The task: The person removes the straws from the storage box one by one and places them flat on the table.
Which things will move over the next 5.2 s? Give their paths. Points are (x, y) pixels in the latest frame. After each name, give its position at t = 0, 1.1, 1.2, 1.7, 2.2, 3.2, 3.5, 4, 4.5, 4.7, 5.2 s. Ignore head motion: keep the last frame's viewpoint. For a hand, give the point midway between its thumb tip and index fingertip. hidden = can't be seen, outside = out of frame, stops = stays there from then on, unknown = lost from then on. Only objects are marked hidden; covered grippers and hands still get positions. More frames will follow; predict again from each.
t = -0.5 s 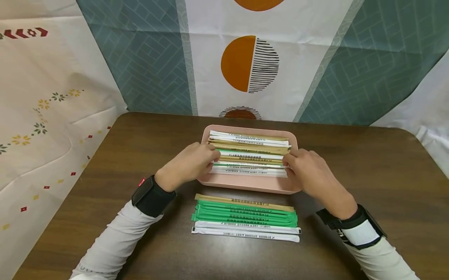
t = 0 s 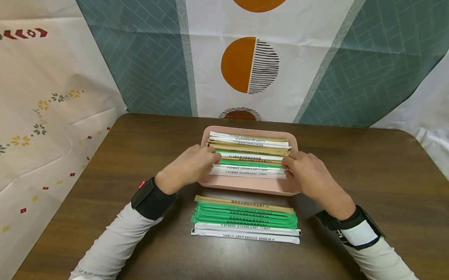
white wrapped straw: hidden (248, 172) (248, 172) (248, 172) (248, 172) (247, 170) (247, 171) (248, 171) (250, 172) (251, 176) (248, 195)
left hand: (211, 166) (208, 228) (209, 232) (209, 234) (211, 228) (216, 170) (211, 169) (213, 171) (212, 171) (211, 175) (205, 197)
right hand: (287, 172) (288, 233) (288, 239) (285, 241) (281, 239) (276, 174) (278, 175) (279, 176) (289, 178) (290, 182) (291, 203)

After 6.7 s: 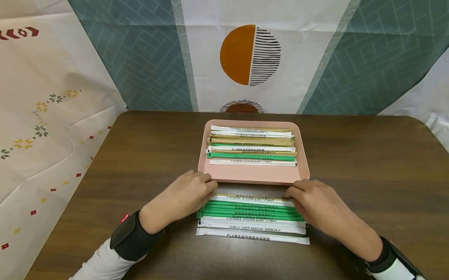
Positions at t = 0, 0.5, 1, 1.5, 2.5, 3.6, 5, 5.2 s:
white wrapped straw: (253, 163) (253, 163) (253, 164) (253, 161) (252, 203) stops
left hand: (209, 193) (215, 164) (215, 166) (212, 160) (209, 204) (211, 157) (212, 157) (212, 161)
right hand: (289, 200) (292, 167) (288, 164) (293, 166) (291, 207) (287, 176) (286, 158) (291, 160)

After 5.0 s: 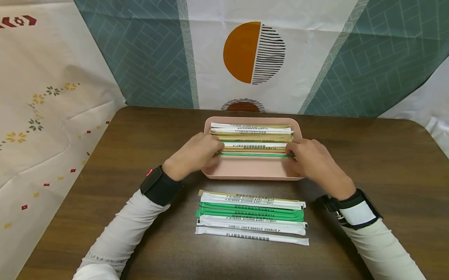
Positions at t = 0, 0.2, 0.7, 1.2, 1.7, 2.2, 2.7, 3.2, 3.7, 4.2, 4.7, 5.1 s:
green wrapped straw: (253, 154) (256, 157) (254, 186) (253, 206) (252, 209) stops
brown wrapped straw: (254, 149) (254, 149) (254, 149) (254, 149) (254, 149) (254, 149) (254, 149) (254, 153) (254, 153) (252, 192) (250, 205) (251, 206)
left hand: (213, 155) (213, 158) (209, 188) (206, 207) (210, 206) (215, 162) (222, 149) (220, 153) (217, 153) (212, 191) (210, 204) (210, 196)
right hand: (288, 157) (294, 159) (296, 192) (290, 210) (286, 214) (290, 170) (282, 149) (282, 155) (284, 157) (289, 200) (280, 211) (282, 200)

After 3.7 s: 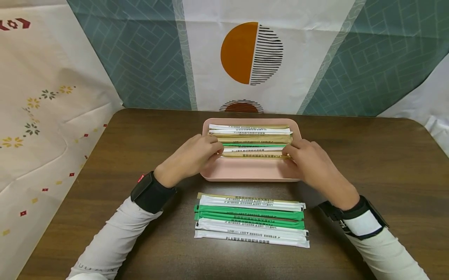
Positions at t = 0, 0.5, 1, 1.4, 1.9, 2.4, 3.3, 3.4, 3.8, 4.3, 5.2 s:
brown wrapped straw: (253, 155) (252, 194) (249, 207) stops
white wrapped straw: (251, 157) (251, 157) (251, 157) (251, 157) (251, 157) (251, 156) (253, 160) (254, 160) (254, 180) (254, 208) (251, 214)
left hand: (215, 155) (211, 194) (209, 207) (209, 199) (216, 162) (219, 157) (217, 160) (217, 161) (212, 182) (211, 208) (213, 181)
right hand: (283, 158) (289, 202) (280, 213) (282, 202) (285, 172) (281, 159) (287, 163) (289, 163) (296, 183) (298, 213) (293, 188)

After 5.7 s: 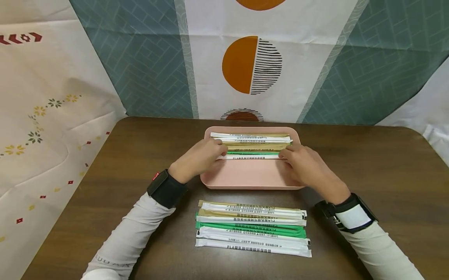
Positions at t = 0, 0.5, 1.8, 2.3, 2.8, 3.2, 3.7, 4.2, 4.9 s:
white wrapped straw: (252, 157) (252, 164) (252, 215) (253, 221) (252, 229) stops
brown wrapped straw: hidden (251, 157) (251, 157) (251, 157) (251, 157) (251, 157) (251, 157) (250, 159) (253, 171)
left hand: (220, 159) (217, 162) (208, 218) (208, 224) (209, 226) (213, 209) (215, 169) (218, 165) (217, 173)
right hand: (281, 160) (282, 166) (294, 220) (291, 226) (287, 236) (286, 220) (287, 176) (276, 164) (285, 174)

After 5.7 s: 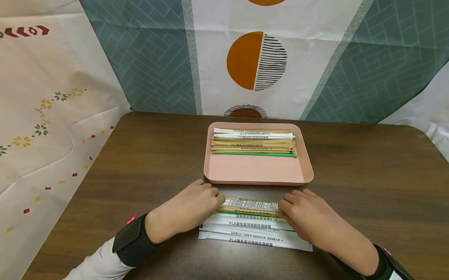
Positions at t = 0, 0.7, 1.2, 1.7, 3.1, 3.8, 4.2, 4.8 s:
green wrapped straw: (255, 154) (255, 154) (255, 154) (258, 153) (263, 172) (255, 218) (254, 225) (254, 225)
left hand: (212, 208) (217, 203) (219, 175) (226, 157) (221, 173) (215, 216) (220, 211) (224, 158)
right hand: (284, 216) (283, 204) (290, 178) (285, 158) (295, 177) (287, 224) (287, 218) (282, 159)

